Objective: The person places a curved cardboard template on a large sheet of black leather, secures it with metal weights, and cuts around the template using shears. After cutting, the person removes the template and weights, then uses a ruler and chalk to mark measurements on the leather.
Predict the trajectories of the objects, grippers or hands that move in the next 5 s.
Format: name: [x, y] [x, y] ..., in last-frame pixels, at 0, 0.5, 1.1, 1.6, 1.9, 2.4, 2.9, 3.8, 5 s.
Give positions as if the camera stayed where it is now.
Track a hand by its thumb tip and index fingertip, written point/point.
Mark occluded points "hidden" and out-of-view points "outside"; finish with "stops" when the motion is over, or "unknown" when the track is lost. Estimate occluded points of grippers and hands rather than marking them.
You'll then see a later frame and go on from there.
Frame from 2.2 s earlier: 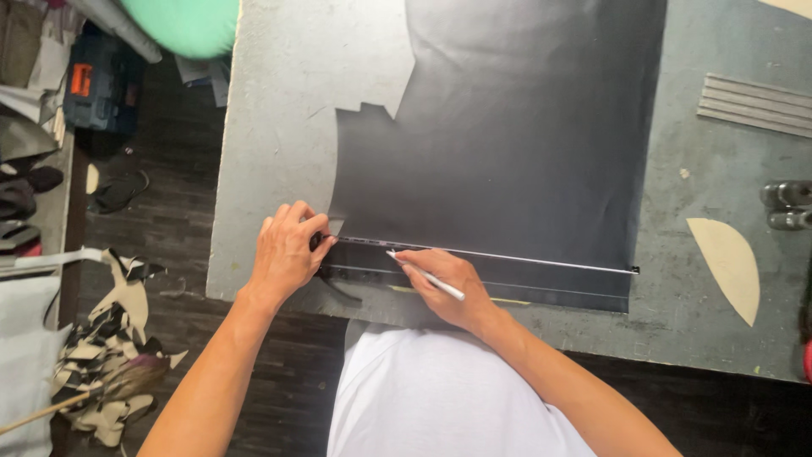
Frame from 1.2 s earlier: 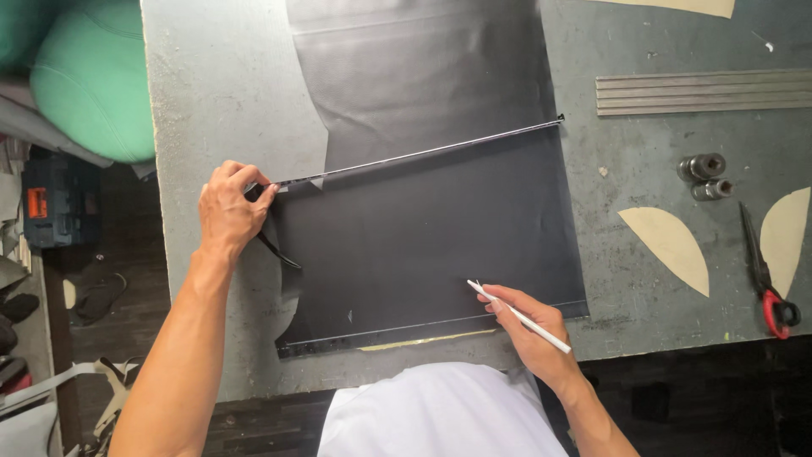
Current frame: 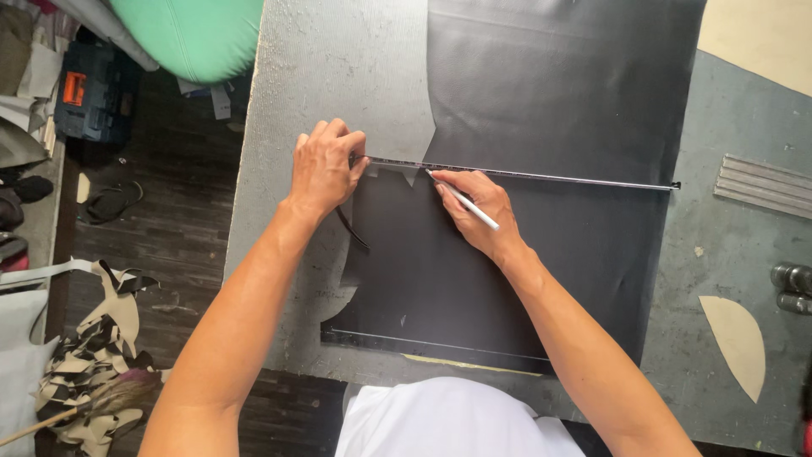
tape measure with black wrist strap: [505, 174] [504, 173] [499, 173] [440, 183] [406, 189] [351, 198] [505, 244] [623, 385] [623, 383]
white marking pen: [463, 201] [468, 201] [483, 206] outside outside outside [762, 318] [703, 393] [695, 401]
curved black leather pattern piece with beige back: [761, 36] [761, 36] [761, 36] [780, 19] [775, 7] [760, 141] [680, 239] [692, 250] [692, 250]
right hand: [440, 191]/[436, 174] [438, 190]/[432, 179] [452, 196]/[445, 171] [761, 58]/outside outside outside/[773, 217] [738, 306]/[742, 283] [677, 388]/[675, 380] [675, 394]/[669, 386]

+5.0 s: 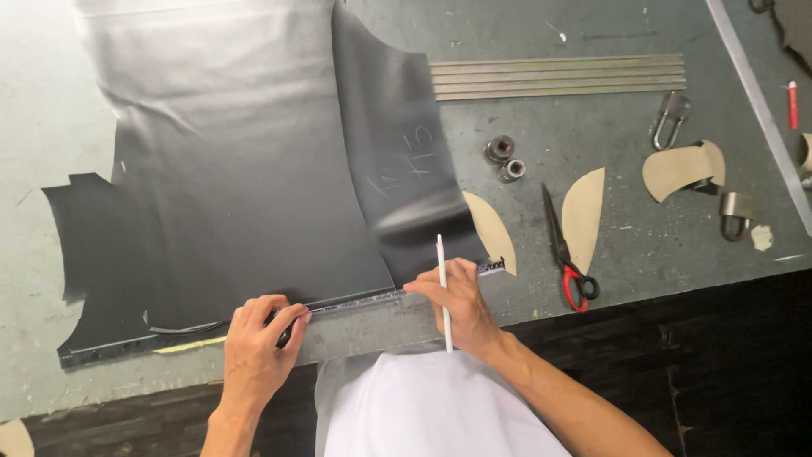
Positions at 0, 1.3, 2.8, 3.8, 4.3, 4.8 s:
tape measure with black wrist strap: [374, 300] [376, 286] [371, 285] [416, 287] [173, 295] [165, 290]
white marking pen: [444, 292] [455, 297] [453, 290] [459, 287] [366, 252] [238, 195]
left hand: [305, 317]/[301, 309] [317, 283]/[311, 279] [312, 284]/[308, 281] [383, 305]/[383, 302] [183, 347]/[179, 360] [173, 341]/[167, 353]
right hand: [433, 293]/[411, 286] [444, 297]/[423, 287] [450, 292]/[422, 278] [456, 289]/[424, 275] [340, 250]/[317, 237] [199, 195]/[206, 200]

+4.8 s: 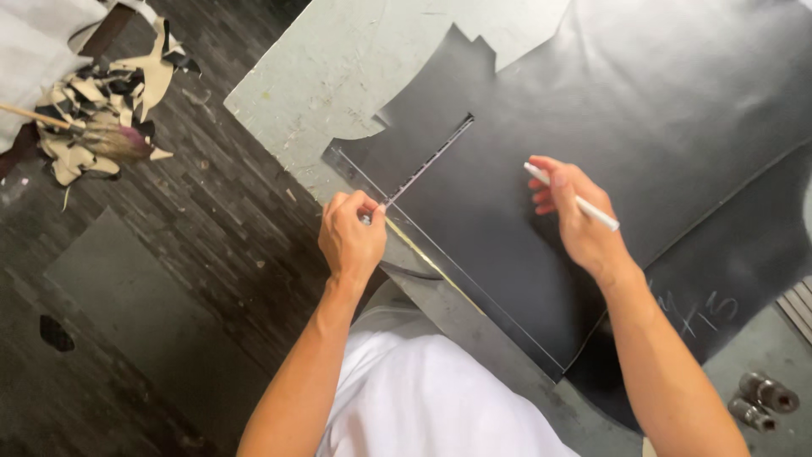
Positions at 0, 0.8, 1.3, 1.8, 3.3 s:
tape measure with black wrist strap: [419, 173] [417, 171] [418, 175] [417, 176] [506, 102]
white marking pen: [572, 197] [547, 143] [537, 143] [531, 143] [645, 105]
left hand: [382, 209]/[373, 213] [381, 216]/[372, 220] [379, 215]/[370, 219] [378, 217]/[370, 221] [459, 145]/[451, 147]
right hand: [558, 170]/[534, 162] [503, 136]/[499, 126] [494, 138]/[491, 128] [491, 140]/[486, 130] [605, 81]/[602, 73]

